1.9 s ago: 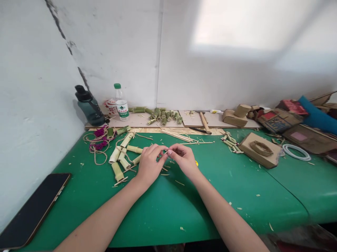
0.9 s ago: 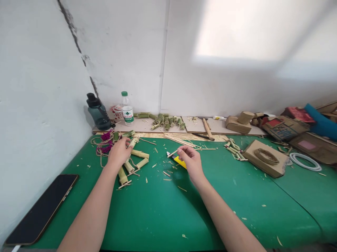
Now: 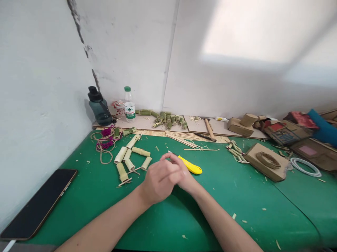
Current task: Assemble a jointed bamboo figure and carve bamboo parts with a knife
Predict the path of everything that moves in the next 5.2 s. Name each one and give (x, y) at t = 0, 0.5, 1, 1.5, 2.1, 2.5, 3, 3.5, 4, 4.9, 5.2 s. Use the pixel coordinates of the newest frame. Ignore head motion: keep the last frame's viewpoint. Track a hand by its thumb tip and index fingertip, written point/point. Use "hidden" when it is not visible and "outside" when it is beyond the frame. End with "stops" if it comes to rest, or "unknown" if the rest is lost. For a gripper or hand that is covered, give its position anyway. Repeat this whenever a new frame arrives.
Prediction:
short thin bamboo stick: hidden hidden (174, 165) (179, 165) (204, 176) (220, 173) (218, 169) (214, 168) (210, 167) stops
length of jute twine: hidden (177, 176) (183, 173) (190, 165) (207, 161) (205, 155) (204, 151) stops
left hand: (179, 171)/(182, 164) (177, 167)/(177, 154) (167, 159)/(171, 155) (158, 150)/(157, 147) (160, 158)/(154, 156) (156, 158)/(158, 157) (158, 166)/(156, 150) (139, 156)/(135, 149) (136, 158)/(137, 153) (138, 161)/(135, 155) (137, 160)/(134, 155)
right hand: (163, 167)/(164, 164) (167, 160)/(166, 160) (173, 155)/(172, 154) (179, 154)/(177, 154) (197, 162)/(198, 163) (213, 159)/(215, 161) (211, 156)/(213, 158) (208, 155)/(210, 157) (204, 155)/(207, 156) stops

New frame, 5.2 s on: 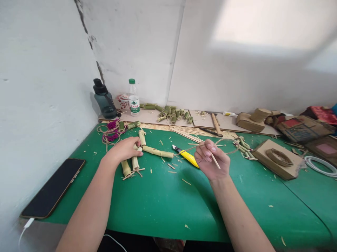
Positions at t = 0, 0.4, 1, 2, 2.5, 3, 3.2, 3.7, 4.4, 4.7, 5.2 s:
short thin bamboo stick: (215, 160) (215, 160) (215, 160) (215, 160) (215, 160) (214, 160) (211, 160) (192, 156) (184, 157) (183, 157) hidden
length of jute twine: (207, 144) (207, 145) (208, 144) (207, 144) (207, 144) (208, 144) (209, 144) (211, 146) (174, 164) (175, 164) (169, 175)
left hand: (141, 153)/(138, 148) (139, 152)/(140, 149) (137, 150)/(138, 150) (138, 150)/(138, 151) (140, 149)/(140, 140) (157, 151)/(164, 145) (178, 167)/(184, 155) (175, 152)/(176, 156) (174, 150)/(178, 149) (174, 151)/(178, 149) (171, 150)/(173, 149)
right hand: (209, 148)/(211, 150) (209, 148)/(211, 149) (208, 147)/(211, 149) (208, 147)/(210, 149) (208, 147)/(210, 150) (207, 146)/(210, 149) (205, 147)/(207, 150) (189, 145)/(188, 135) (177, 150)/(179, 148) (177, 150)/(179, 149) (174, 153)/(170, 146)

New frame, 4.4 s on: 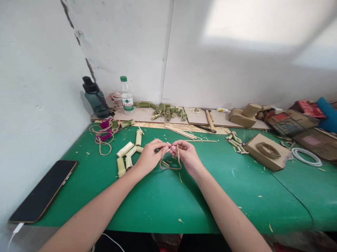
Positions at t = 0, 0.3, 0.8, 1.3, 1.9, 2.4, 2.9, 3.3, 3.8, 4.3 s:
short thin bamboo stick: (178, 153) (177, 154) hidden hidden (166, 145) (168, 150) (170, 148) (169, 150) (168, 152) (167, 147)
length of jute twine: (168, 161) (169, 161) (163, 171) (162, 177) (168, 176) (171, 177) (172, 177) (170, 180) (165, 171) (162, 169)
left hand: (168, 147)/(172, 146) (168, 148)/(172, 146) (165, 147)/(167, 146) (161, 144)/(165, 143) (164, 139)/(161, 139) (166, 142)/(163, 145) (168, 149)/(168, 147) (166, 146)/(166, 148) stops
right hand: (171, 147)/(173, 145) (171, 147)/(173, 146) (168, 150)/(164, 143) (162, 155)/(161, 152) (162, 151)/(166, 150) (163, 150)/(164, 146) (166, 148)/(169, 150) (166, 151)/(167, 150) (168, 148)/(171, 147) (165, 150)/(168, 145)

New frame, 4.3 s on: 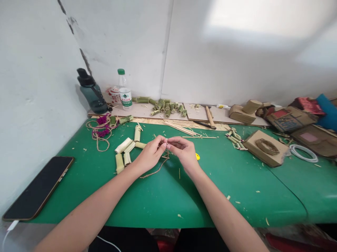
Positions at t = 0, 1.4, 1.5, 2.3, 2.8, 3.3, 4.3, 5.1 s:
length of jute twine: (162, 165) (161, 166) (161, 165) (161, 167) (161, 166) (169, 146) (178, 143) (191, 145)
right hand: (165, 146)/(168, 141) (170, 144)/(166, 145) (170, 144)/(166, 145) (170, 145)/(168, 148) (168, 145)/(167, 146) (180, 141)/(181, 141) (188, 132)/(179, 137) (206, 138)/(213, 131)

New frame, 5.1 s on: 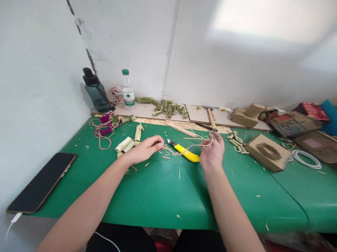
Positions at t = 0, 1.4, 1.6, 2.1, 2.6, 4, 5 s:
short thin bamboo stick: (162, 147) (162, 148) (164, 148) (162, 149) (163, 151) (163, 157) (158, 159)
length of jute twine: (192, 146) (168, 150) (168, 151) (168, 152) (167, 153) (169, 156) (166, 164)
left hand: (163, 144)/(161, 148) (162, 143)/(165, 144) (162, 146)/(166, 144) (161, 144)/(163, 148) (163, 146)/(164, 148) (162, 153)/(160, 155) (159, 163)/(157, 163)
right hand: (207, 140)/(215, 133) (165, 147)/(165, 149) (165, 147)/(165, 149) (164, 148)/(166, 153) (163, 148)/(166, 153) (164, 152)/(166, 155) (163, 162)/(167, 162)

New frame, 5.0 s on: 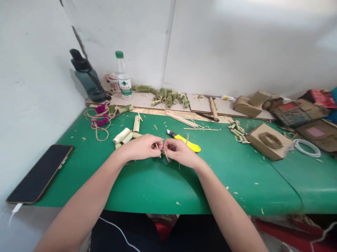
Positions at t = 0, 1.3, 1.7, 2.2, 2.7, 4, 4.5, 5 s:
short thin bamboo stick: (158, 149) (162, 151) (162, 149) (162, 150) (163, 151) (167, 147) stops
length of jute twine: (167, 154) (173, 155) (176, 156) (177, 152) (176, 148) (178, 142) stops
left hand: (160, 152)/(158, 152) (161, 152)/(161, 155) (163, 150)/(161, 153) (163, 151)/(163, 155) (163, 152)/(163, 155) (169, 149)/(168, 150) stops
right hand: (163, 152)/(168, 152) (168, 148)/(167, 145) (165, 150)/(169, 145) (171, 146)/(173, 145) (176, 145)/(175, 144) (178, 135)/(179, 135) stops

